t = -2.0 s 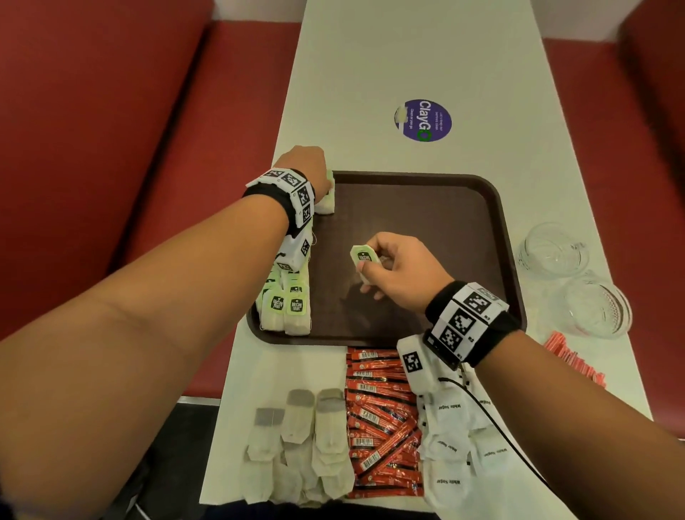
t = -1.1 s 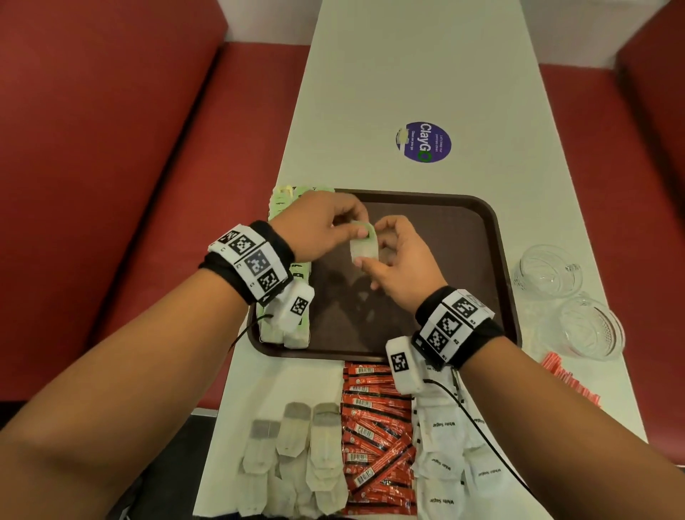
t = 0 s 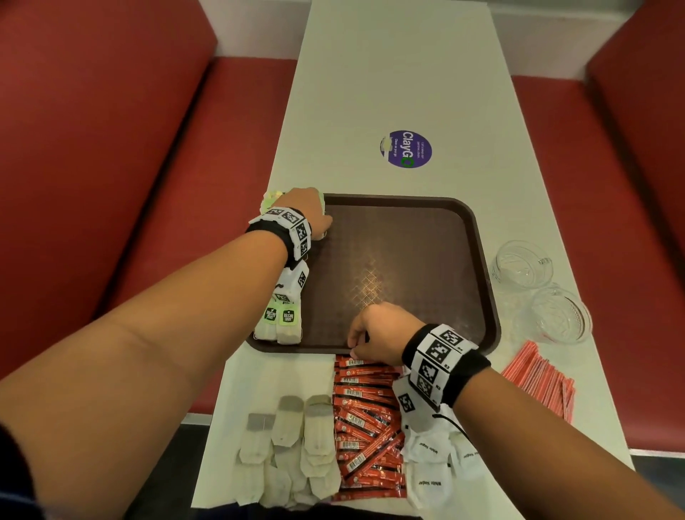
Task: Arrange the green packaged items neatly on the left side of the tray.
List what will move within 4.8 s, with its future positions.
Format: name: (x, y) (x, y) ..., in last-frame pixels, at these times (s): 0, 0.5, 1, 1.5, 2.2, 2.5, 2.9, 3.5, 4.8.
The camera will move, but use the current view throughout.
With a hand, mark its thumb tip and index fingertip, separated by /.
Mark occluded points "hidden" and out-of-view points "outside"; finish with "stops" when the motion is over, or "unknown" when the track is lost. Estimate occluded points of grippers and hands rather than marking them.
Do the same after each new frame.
green-tagged tea bag: (287, 420) (287, 420) (287, 427) (286, 380) (309, 296) (308, 223) (316, 231) hidden hidden
green-tagged tea bag: (318, 423) (318, 423) (317, 425) (321, 358) (338, 302) (360, 282) (356, 282) (357, 275) hidden
left hand: (327, 216)/(314, 211) (302, 358)/(302, 354) (285, 451)/(288, 423) (282, 372)/(286, 368) (304, 297)/(306, 297) (299, 223)/(296, 209) (312, 228)/(301, 205) (347, 208)/(333, 212) (324, 234)/(309, 220)
right hand: (353, 350)/(351, 347) (316, 410)/(320, 395) (315, 451)/(310, 421) (311, 366)/(316, 377) (306, 307)/(315, 308) (351, 289)/(354, 287) (347, 284)/(349, 286) (348, 272)/(350, 274) (328, 450)/(314, 412)

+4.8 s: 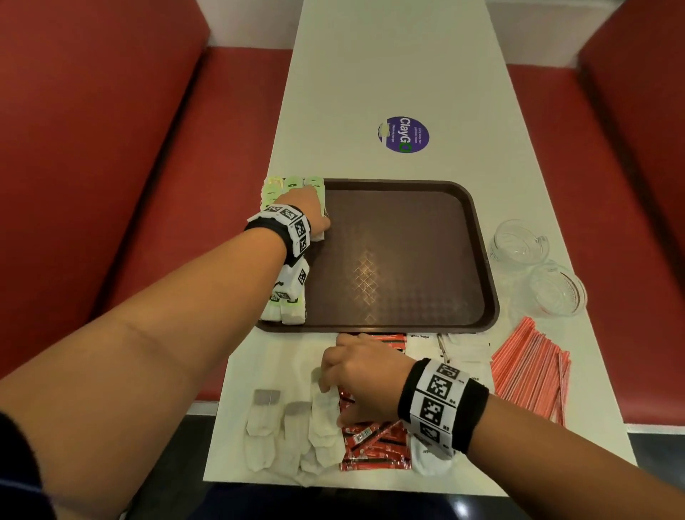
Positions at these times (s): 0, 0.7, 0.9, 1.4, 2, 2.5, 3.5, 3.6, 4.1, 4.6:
green-tagged tea bag: (262, 412) (262, 412) (262, 412) (262, 403) (286, 345) (309, 291) (324, 286) (328, 283) (354, 300) (353, 302)
green-tagged tea bag: (324, 399) (325, 411) (316, 407) (308, 351) (311, 314) (338, 297) (334, 287) (343, 288) (363, 306) (361, 309)
green-tagged tea bag: hidden hidden hidden hidden (319, 423) (319, 423) (319, 423) (319, 423) (323, 418) (322, 321)
left hand: (325, 217)/(309, 204) (278, 334)/(271, 330) (278, 396)/(279, 380) (262, 422)/(270, 400) (298, 325)/(306, 303) (284, 282)/(290, 282) (316, 289)/(305, 274) (314, 300)/(299, 297) (328, 430)/(327, 405) (323, 312)/(326, 313)
right hand: (335, 422)/(321, 387) (334, 420)/(315, 395) (331, 400)/(313, 390) (318, 358)/(291, 334) (304, 327)/(300, 290) (318, 304)/(330, 283) (311, 294)/(303, 287) (327, 293)/(310, 294) (351, 315)/(339, 309) (327, 319)/(337, 313)

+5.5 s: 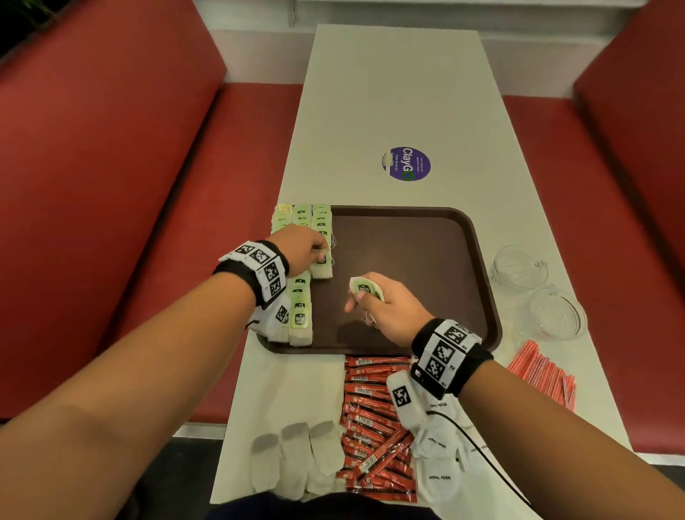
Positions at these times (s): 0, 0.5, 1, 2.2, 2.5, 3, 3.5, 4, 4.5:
green-tagged tea bag: (364, 287) (360, 283) (357, 278) (322, 262) (324, 268) (324, 268) (324, 268) hidden hidden
green-tagged tea bag: (375, 292) (375, 290) (382, 284) hidden hidden (385, 275) (385, 270) (377, 279) (370, 281)
green-tagged tea bag: hidden hidden hidden (380, 276) (374, 278) (366, 274) (335, 246) (321, 272) (322, 278)
left hand: (322, 253)/(322, 251) (328, 238)/(318, 229) (349, 232)/(337, 235) (324, 254)/(319, 240) (336, 254)/(319, 239) (370, 242)/(360, 247) (336, 237)/(336, 238) (323, 260)/(321, 251) (337, 256)/(320, 248)
right hand: (353, 285)/(350, 296) (354, 285)/(352, 292) (360, 282)/(360, 285) (373, 283)/(370, 280) (366, 276)/(371, 279) (361, 276)/(362, 276) (370, 270)/(376, 264) (366, 282)/(370, 284) (363, 280)/(364, 276)

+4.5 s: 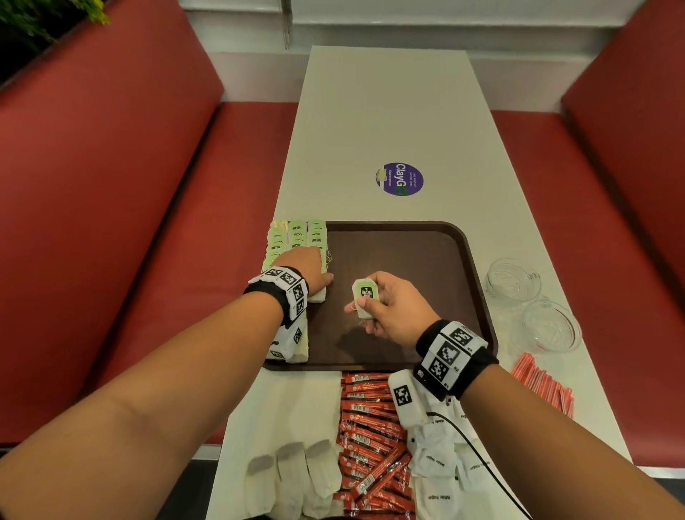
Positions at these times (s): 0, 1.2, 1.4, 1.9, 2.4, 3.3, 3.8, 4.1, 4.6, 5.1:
green-tagged tea bag: (365, 297) (318, 302) (317, 300) (314, 297) (314, 297) (314, 297) (314, 297) (314, 297) (314, 297) hidden
green-tagged tea bag: (323, 466) (323, 466) (323, 466) (323, 466) (321, 440) (316, 387) (335, 376) (327, 390) (343, 358) (371, 321)
green-tagged tea bag: (260, 484) (260, 484) (260, 484) (260, 484) (265, 465) hidden hidden (304, 407) (312, 352) (318, 306)
left hand: (332, 272)/(315, 263) (332, 280)/(315, 268) (328, 284)/(315, 271) (291, 421)/(287, 408) (266, 496)/(263, 465) (304, 400)/(297, 396) (290, 437)/(295, 425) (299, 401)/(298, 386) (328, 363)/(324, 364) (317, 291)/(315, 296)
right hand: (358, 296)/(359, 291) (366, 368)/(364, 365) (364, 367)/(364, 366) (313, 458)/(318, 427) (315, 487)/(304, 457) (310, 393)/(318, 393) (340, 378)/(329, 375) (321, 415)/(301, 395) (319, 363)/(328, 362) (361, 324)/(365, 316)

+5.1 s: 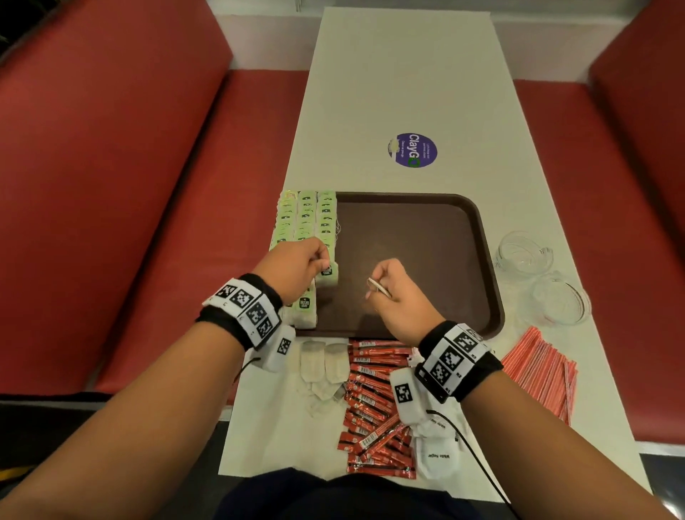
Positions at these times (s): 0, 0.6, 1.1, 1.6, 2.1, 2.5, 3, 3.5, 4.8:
green-tagged tea bag: (379, 287) (372, 288) (358, 282) (324, 281) (322, 291) (322, 291) (322, 291) (322, 291) hidden
green-tagged tea bag: (336, 362) (336, 362) (336, 362) (336, 362) (336, 362) (337, 366) (342, 348) (348, 328) (369, 295)
green-tagged tea bag: (312, 361) (312, 361) (312, 361) (312, 361) (312, 361) (312, 361) (311, 364) (318, 360) (327, 289)
left hand: (326, 259)/(324, 264) (339, 259)/(322, 251) (365, 272)/(361, 269) (326, 270)/(324, 268) (340, 273)/(327, 260) (336, 291)/(329, 290) (308, 387)/(308, 358) (314, 375)/(305, 358) (319, 265)/(316, 260)
right hand: (368, 291)/(373, 284) (365, 287)/(368, 290) (353, 282)/(363, 275) (346, 345)/(346, 327) (343, 377)/(339, 350) (334, 388)/(334, 358) (333, 358)/(336, 359) (342, 329)/(338, 336) (365, 304)/(363, 290)

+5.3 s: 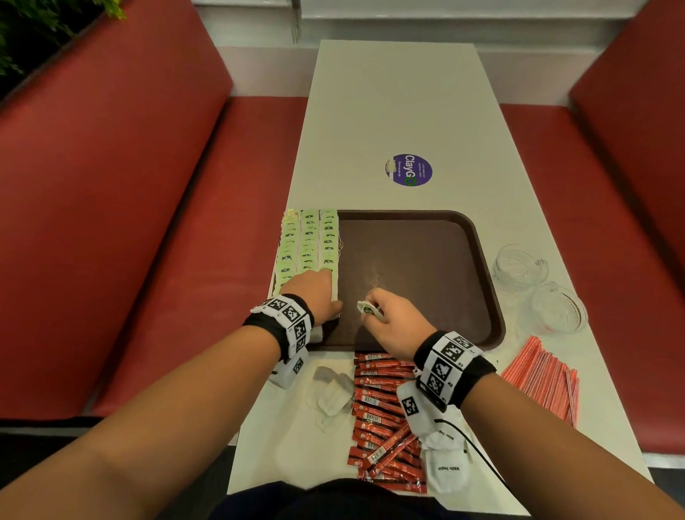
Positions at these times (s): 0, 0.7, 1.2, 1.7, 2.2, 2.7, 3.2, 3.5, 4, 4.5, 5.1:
green-tagged tea bag: (370, 310) (347, 295) (331, 320) (329, 318) (329, 318) (329, 318) (329, 318) (329, 318) (329, 318) hidden hidden
green-tagged tea bag: (337, 395) (337, 395) (337, 395) (337, 395) (337, 395) (337, 395) (339, 375) (341, 362) (354, 348) (357, 328) (373, 308)
green-tagged tea bag: (323, 380) (323, 380) (323, 380) (323, 380) (323, 380) (323, 380) hidden hidden hidden (340, 343) (328, 317)
left hand: (341, 299)/(326, 287) (346, 282)/(344, 283) (334, 294)/(323, 287) (337, 301)/(329, 295) (336, 291)/(320, 286) (336, 326)/(334, 323) (310, 409)/(317, 381) (317, 413)/(316, 383) (327, 361)/(316, 357) (348, 341)/(343, 327) (327, 308)/(328, 298)
right hand: (363, 314)/(368, 316) (355, 315)/(363, 305) (377, 347)/(375, 344) (375, 345)/(376, 346) (374, 348)/(380, 353) (354, 368)/(357, 352) (331, 405)/(331, 387) (333, 371)/(343, 373) (348, 358)/(350, 348) (345, 336)/(345, 335) (369, 315)/(374, 306)

